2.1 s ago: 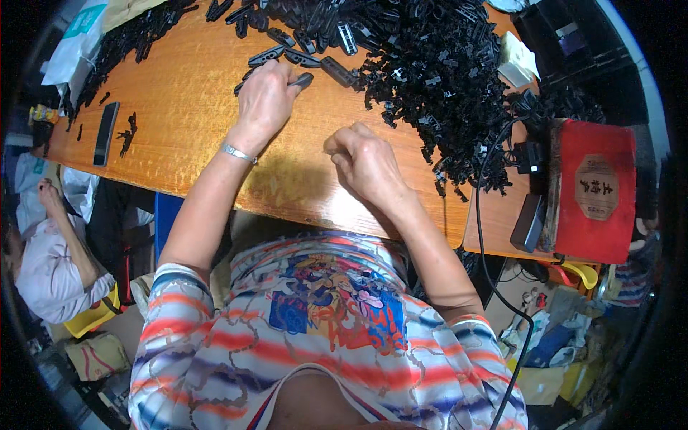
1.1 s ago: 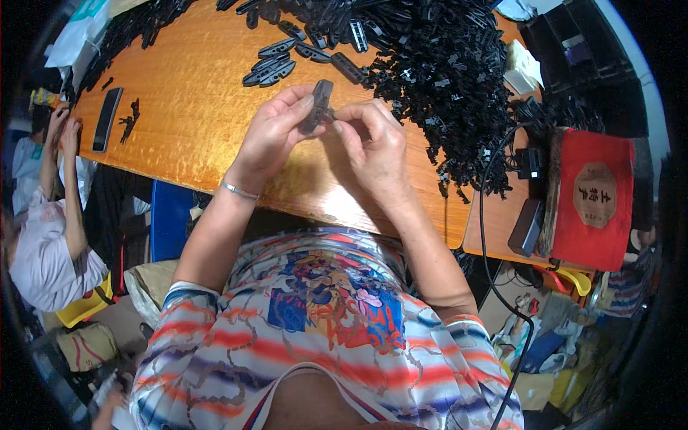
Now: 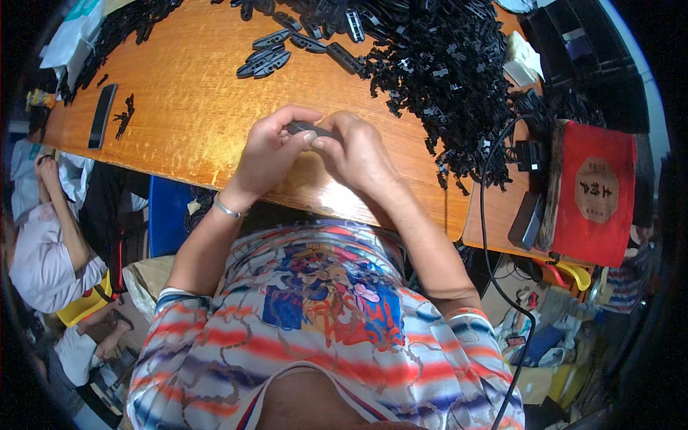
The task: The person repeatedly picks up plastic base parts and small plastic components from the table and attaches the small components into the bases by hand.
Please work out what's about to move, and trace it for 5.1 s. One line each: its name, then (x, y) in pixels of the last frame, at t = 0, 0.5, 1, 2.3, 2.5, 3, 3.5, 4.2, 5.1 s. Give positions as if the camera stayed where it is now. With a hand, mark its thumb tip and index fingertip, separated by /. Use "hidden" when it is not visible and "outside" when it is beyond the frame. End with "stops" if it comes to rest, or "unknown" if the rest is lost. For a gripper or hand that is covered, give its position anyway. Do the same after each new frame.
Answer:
black oval plastic base: (272, 63) (272, 63) (276, 59) (309, 100) (306, 112) (304, 121) (224, 198) hidden hidden
black oval plastic base: (252, 69) (252, 69) (252, 69) (252, 69) (252, 69) (252, 69) (252, 69) (258, 55) (302, 101)
small black plastic component: hidden (367, 89) (349, 103) (317, 105) (310, 112) (315, 121) hidden hidden hidden
small black plastic component: hidden hidden hidden hidden hidden hidden hidden (365, 124) (316, 103)
left hand: (312, 139)/(317, 121) (195, 165)/(195, 159) (278, 66)/(269, 58) (294, 89)/(312, 85) (299, 90)/(311, 97) (310, 121)/(319, 115) (211, 204)/(214, 184) (254, 64)/(249, 59) (291, 95)/(312, 90)
right hand: (315, 144)/(328, 137) (369, 96)/(379, 91) (361, 108)/(360, 106) (331, 115)/(335, 110) (326, 119)/(327, 114) (325, 130)/(332, 122) (324, 149)/(333, 138) (372, 128)/(377, 121) (326, 111)/(330, 102)

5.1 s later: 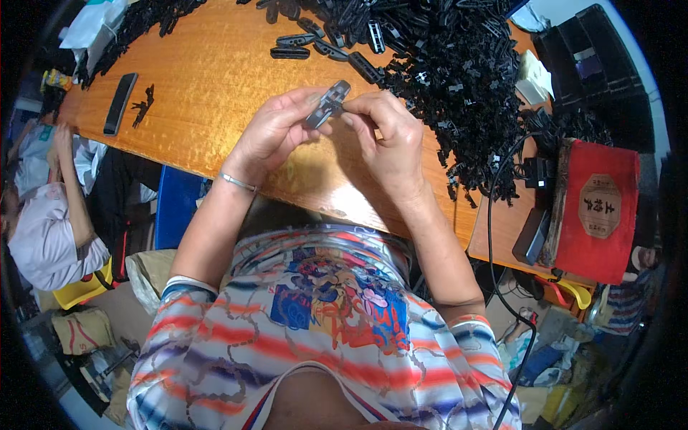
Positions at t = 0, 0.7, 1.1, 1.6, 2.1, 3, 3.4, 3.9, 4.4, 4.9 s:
black oval plastic base: (327, 104) (323, 126) (331, 135) hidden hidden hidden hidden hidden hidden hidden
black oval plastic base: (364, 68) (364, 68) (364, 68) (364, 68) (372, 74) (342, 99) (347, 99) (340, 118) hidden hidden
small black plastic component: (338, 109) (331, 125) hidden hidden hidden hidden hidden hidden hidden hidden
small black plastic component: hidden hidden hidden (403, 103) (373, 124) (356, 103) (356, 103) hidden hidden hidden
left hand: (314, 99)/(333, 95) (321, 104)/(336, 115) (325, 140)/(331, 125) (233, 145)/(235, 134) (360, 65)/(365, 61) (333, 101)/(340, 85) (342, 108)/(346, 88) (345, 129)/(349, 113) (210, 197)/(213, 179) (283, 61)/(283, 46)
right hand: (346, 117)/(352, 108) (346, 131)/(347, 127) (328, 149)/(346, 138) (409, 110)/(413, 108) (384, 137)/(384, 131) (357, 116)/(369, 107) (358, 112)/(368, 111) (335, 142)/(354, 141) (383, 124)/(378, 118) (366, 122)/(374, 114)

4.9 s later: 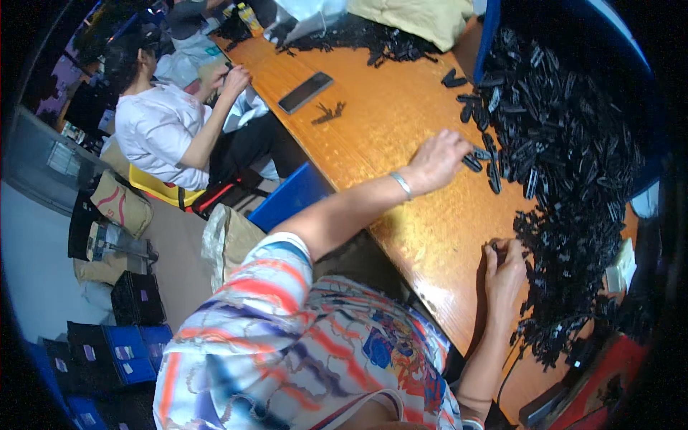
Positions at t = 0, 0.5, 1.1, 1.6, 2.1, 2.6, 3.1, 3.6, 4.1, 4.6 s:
black oval plastic base: (471, 162) (467, 188) (486, 235) (469, 217) (461, 222) (462, 225) (455, 218) (445, 243) (449, 256) (458, 237)
small black plastic component: (495, 247) (494, 244) (494, 242) (485, 245) (473, 230) (467, 233) (461, 231) (450, 244) hidden hidden
left hand: (460, 163)/(466, 151) (461, 189)/(462, 181) (482, 247)/(484, 236) (466, 222)/(474, 206) (456, 226)/(465, 209) (458, 233)/(467, 216) (444, 204)/(461, 207) (451, 221)/(454, 233) (453, 241)/(455, 248) (455, 247)/(465, 232)
right hand: (491, 250)/(500, 248) (489, 247)/(500, 247) (493, 243)/(499, 242) (478, 248)/(491, 249) (473, 240)/(480, 240) (465, 241)/(471, 241) (464, 242)/(471, 241) (462, 251)/(461, 250) (466, 265)/(463, 261) (462, 252)/(470, 246)

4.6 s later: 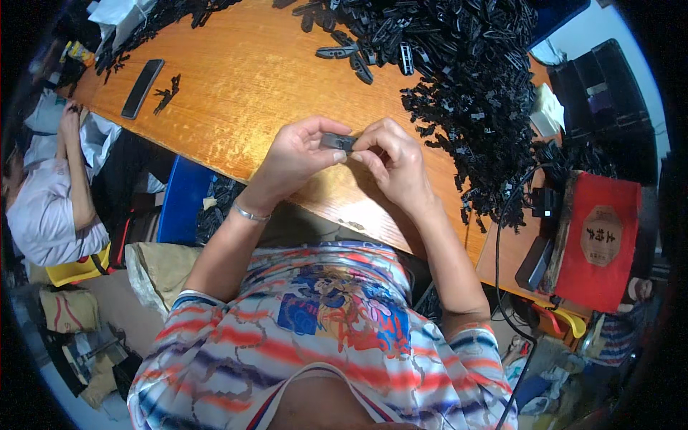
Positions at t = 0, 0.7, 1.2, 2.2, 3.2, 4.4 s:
black oval plastic base: (340, 142) (354, 135) (325, 151) hidden hidden hidden
black oval plastic base: (361, 68) (361, 68) (361, 68) (359, 83) (362, 110) (354, 146)
small black plastic component: hidden hidden hidden (380, 128) (375, 110) hidden
left hand: (343, 154)/(348, 133) (353, 142)/(355, 117) (326, 156)/(332, 135) (351, 89)/(346, 81) (353, 102)/(366, 93) (350, 157)/(362, 133)
right hand: (355, 155)/(360, 145) (359, 150)/(363, 145) (337, 165)/(348, 162) (391, 134)/(399, 131) (381, 122)/(388, 116) (357, 164)/(366, 154)

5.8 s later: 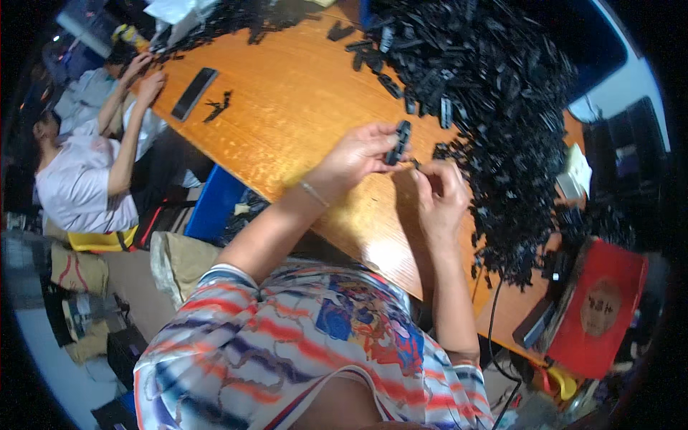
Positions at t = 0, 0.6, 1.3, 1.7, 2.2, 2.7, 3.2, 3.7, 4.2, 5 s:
black oval plastic base: (399, 142) (399, 144) (401, 153) (390, 168) (375, 185) hidden hidden hidden hidden hidden
black oval plastic base: (389, 85) (389, 85) (389, 85) (389, 85) (389, 85) (389, 85) (388, 101) (406, 136) (404, 148) (396, 164)
small black plastic component: (416, 164) (414, 148) (400, 162) (395, 169) hidden hidden hidden hidden hidden hidden
small black plastic component: hidden hidden hidden hidden hidden (427, 195) (425, 174) (421, 148) (411, 153) hidden
left hand: (394, 137)/(403, 135) (388, 138)/(403, 128) (392, 135)/(405, 142) (392, 146)/(398, 161) (368, 192)/(379, 171) (329, 135)/(335, 126) (379, 100)/(381, 90) (407, 149)/(415, 135) (410, 162)/(419, 149) (401, 181)/(409, 166)
right hand: (418, 173)/(425, 173) (418, 160)/(424, 157) (408, 174)/(412, 170) (409, 176)/(412, 177) (372, 200)/(384, 193) (435, 199)/(435, 196) (411, 189)/(411, 185) (426, 163)/(432, 156) (419, 165)/(421, 160) (410, 180)/(414, 175)

